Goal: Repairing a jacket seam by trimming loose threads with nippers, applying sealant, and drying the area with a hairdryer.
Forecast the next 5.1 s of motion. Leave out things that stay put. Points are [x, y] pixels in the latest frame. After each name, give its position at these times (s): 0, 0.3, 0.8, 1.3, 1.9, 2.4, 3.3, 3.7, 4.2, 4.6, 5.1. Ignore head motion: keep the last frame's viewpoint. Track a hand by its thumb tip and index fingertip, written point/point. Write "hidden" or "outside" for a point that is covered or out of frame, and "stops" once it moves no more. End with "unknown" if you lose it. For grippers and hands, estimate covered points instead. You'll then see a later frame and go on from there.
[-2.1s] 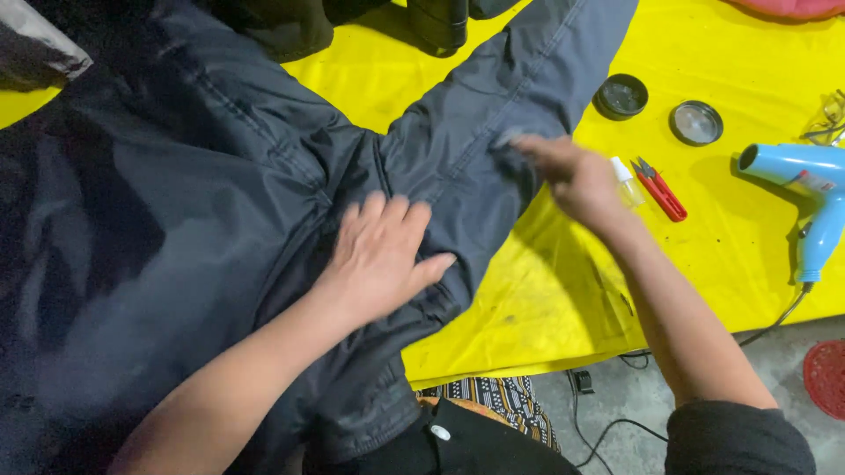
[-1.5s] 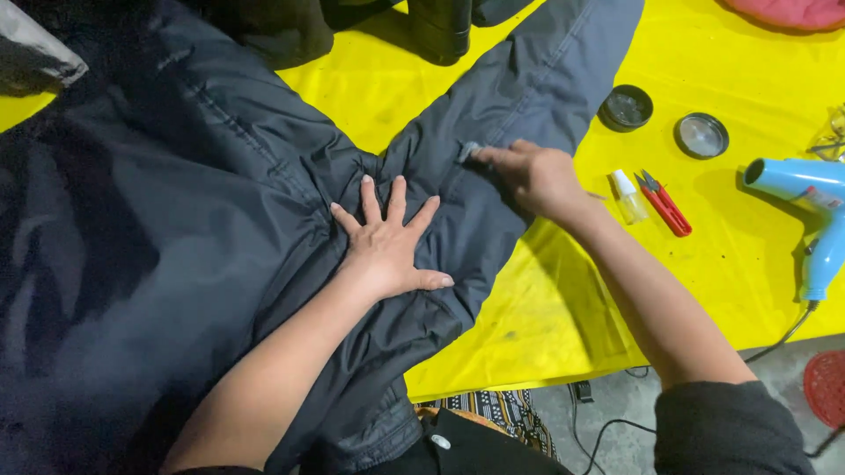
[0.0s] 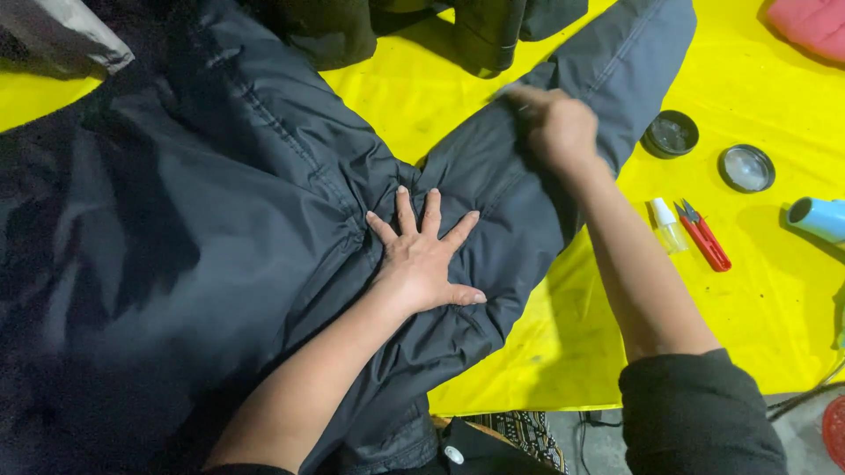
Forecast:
dark navy padded jacket: [330, 235] [330, 235] [330, 235] [330, 235] [330, 235] [330, 235] [281, 230] stops
stick applicator with gray swab tip: [544, 124] [537, 173] [545, 200] [511, 162] [582, 122] [595, 164] [548, 164] [561, 175] [568, 210] [579, 178] [526, 180]
left hand: [481, 297]/[471, 214] [484, 297]/[474, 214] [482, 297]/[471, 214] [480, 298]/[471, 215] [484, 295]/[472, 212] [486, 298]/[474, 212] [394, 311]/[415, 292] [461, 285]/[450, 195] [462, 292]/[449, 196] [461, 293]/[456, 202] [468, 305]/[469, 234]
right hand: [527, 114]/[511, 97] [517, 183]/[495, 158] [526, 204]/[499, 186] [479, 163]/[469, 147] [579, 122]/[559, 92] [586, 171]/[563, 139] [532, 152]/[530, 122] [543, 176]/[537, 144] [549, 209]/[524, 188] [559, 177]/[544, 151] [503, 184]/[483, 154]

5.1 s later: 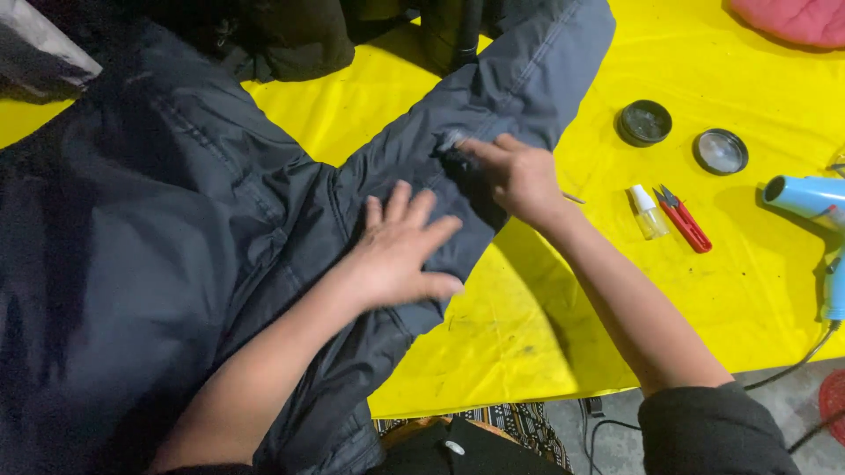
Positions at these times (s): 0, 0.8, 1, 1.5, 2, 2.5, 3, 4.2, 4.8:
stick applicator with gray swab tip: [508, 169] [521, 141] [474, 153] [459, 138] [504, 147] [557, 156] [542, 154] [483, 127] [559, 155]
left hand: [457, 293]/[455, 224] [437, 281]/[472, 242] [453, 326]/[493, 276] [437, 316]/[479, 271] [425, 280]/[421, 197] stops
right hand: [487, 174]/[465, 146] [509, 150]/[486, 109] [441, 153]/[426, 137] [429, 132]/[411, 117] [483, 143]/[465, 123] [539, 155]/[531, 121] [524, 150]/[517, 117] [454, 120]/[457, 101] [538, 149]/[526, 123]

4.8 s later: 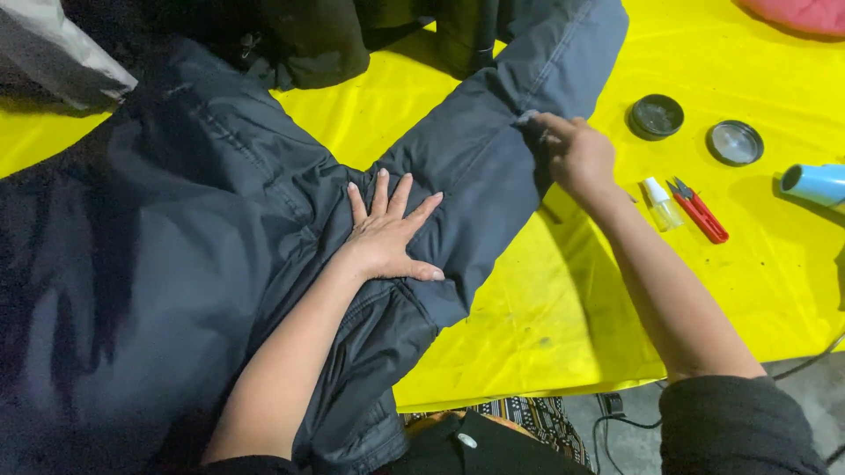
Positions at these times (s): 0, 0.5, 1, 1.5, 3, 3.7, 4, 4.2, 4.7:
stick applicator with gray swab tip: [570, 153] [591, 177] [604, 184] [613, 188] [681, 123] [699, 146] stops
left hand: [444, 278]/[437, 194] [446, 280]/[438, 194] [446, 280]/[437, 194] [446, 281]/[438, 193] [443, 276]/[439, 192] [445, 275]/[440, 191] [436, 278]/[439, 191] [417, 283]/[425, 197] [408, 300]/[406, 208]
right hand: [550, 148]/[537, 124] [566, 164]/[553, 143] [576, 188]/[569, 167] [584, 176]/[575, 156] [672, 129]/[653, 90] [678, 136]/[677, 107] [683, 122]/[695, 86] [692, 123]/[701, 136] [648, 203]/[659, 186]

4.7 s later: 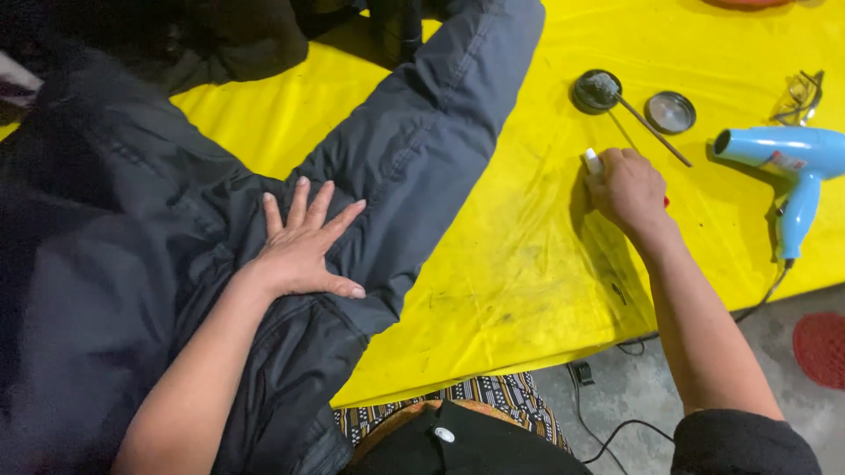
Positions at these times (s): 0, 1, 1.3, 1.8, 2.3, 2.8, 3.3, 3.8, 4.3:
dark navy padded jacket: [205, 257] [215, 250] [224, 254] stops
small clear spray bottle with white top: [601, 174] [461, 137] [476, 115] [458, 101] [408, 106] [406, 86] [408, 68] [429, 78] [352, 114]
left hand: [367, 296]/[358, 203] [401, 251]/[368, 171] [400, 252]/[371, 171] [404, 253]/[373, 171] [401, 254]/[376, 172] [401, 253]/[376, 174] [405, 253]/[376, 173] [400, 255]/[376, 175] [402, 256]/[377, 188]
right hand: [595, 180]/[603, 163] [442, 138]/[443, 127] [459, 111]/[458, 102] [441, 99]/[441, 86] [398, 130]/[384, 89] [397, 95]/[399, 49] [401, 81]/[398, 39] [424, 94]/[421, 47] [345, 132]/[334, 78]

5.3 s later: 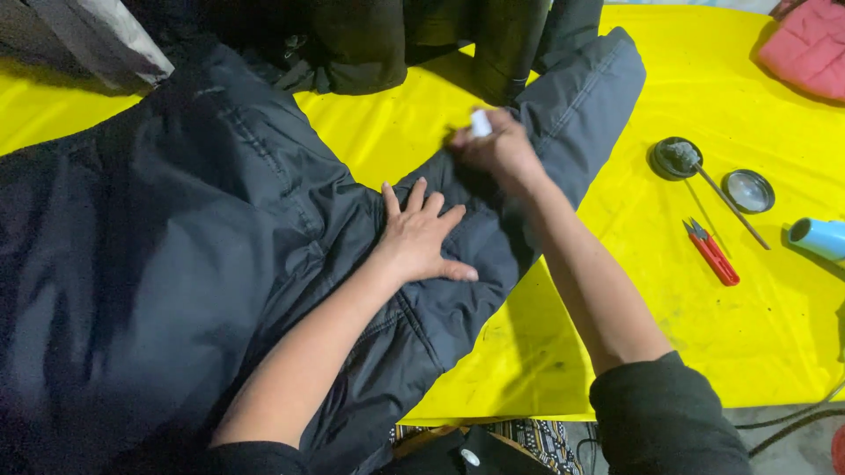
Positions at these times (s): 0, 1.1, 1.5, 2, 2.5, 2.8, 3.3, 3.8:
small clear spray bottle with white top: [482, 135] [570, 169] [590, 171] [594, 173] [593, 172] [593, 172] [602, 174] [562, 173]
left hand: [479, 279]/[460, 210] [481, 252]/[468, 190] [544, 225]/[526, 174] [528, 207]/[516, 151] [556, 162]/[527, 114] [547, 241]/[531, 180] [558, 244]/[566, 192] [523, 247]/[498, 167]
right hand: [469, 125]/[470, 107] [554, 164]/[566, 137] [589, 160]/[590, 142] [597, 161]/[592, 143] [596, 162]/[591, 144] [599, 161]/[590, 144] [609, 161]/[600, 144] [547, 185]/[553, 149]

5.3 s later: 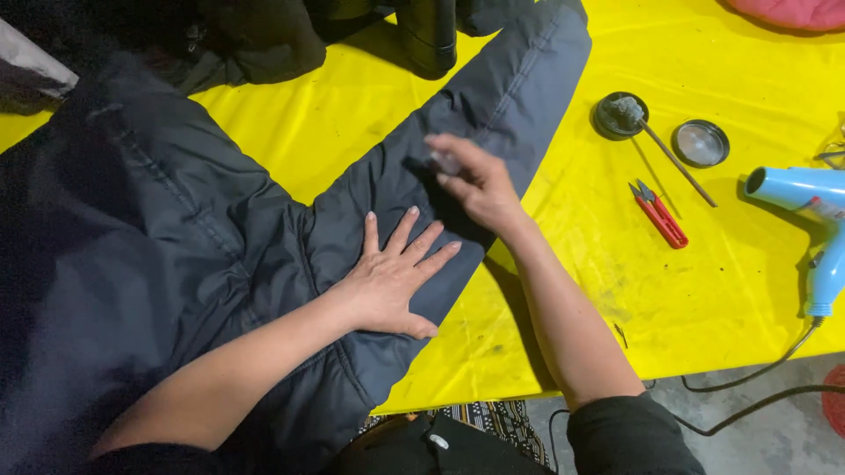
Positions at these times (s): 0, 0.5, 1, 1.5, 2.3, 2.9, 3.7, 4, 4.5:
dark navy padded jacket: [220, 278] [198, 290] [162, 298] stops
small clear spray bottle with white top: [446, 164] [495, 144] [509, 143] [514, 144] [523, 76] [518, 87] [524, 78] [476, 153] [518, 117]
left hand: [431, 332]/[456, 245] [390, 360]/[427, 272] [346, 364]/[380, 277] [416, 253]/[395, 171] [414, 252]/[396, 169] [418, 253]/[409, 174] [418, 257]/[433, 208] stops
right hand: [434, 180]/[432, 140] [482, 145]/[491, 103] [496, 142]/[502, 108] [500, 136]/[509, 103] [514, 71]/[517, 46] [497, 78]/[515, 54] [509, 83]/[516, 50] [473, 173]/[457, 140] [504, 123]/[510, 90]

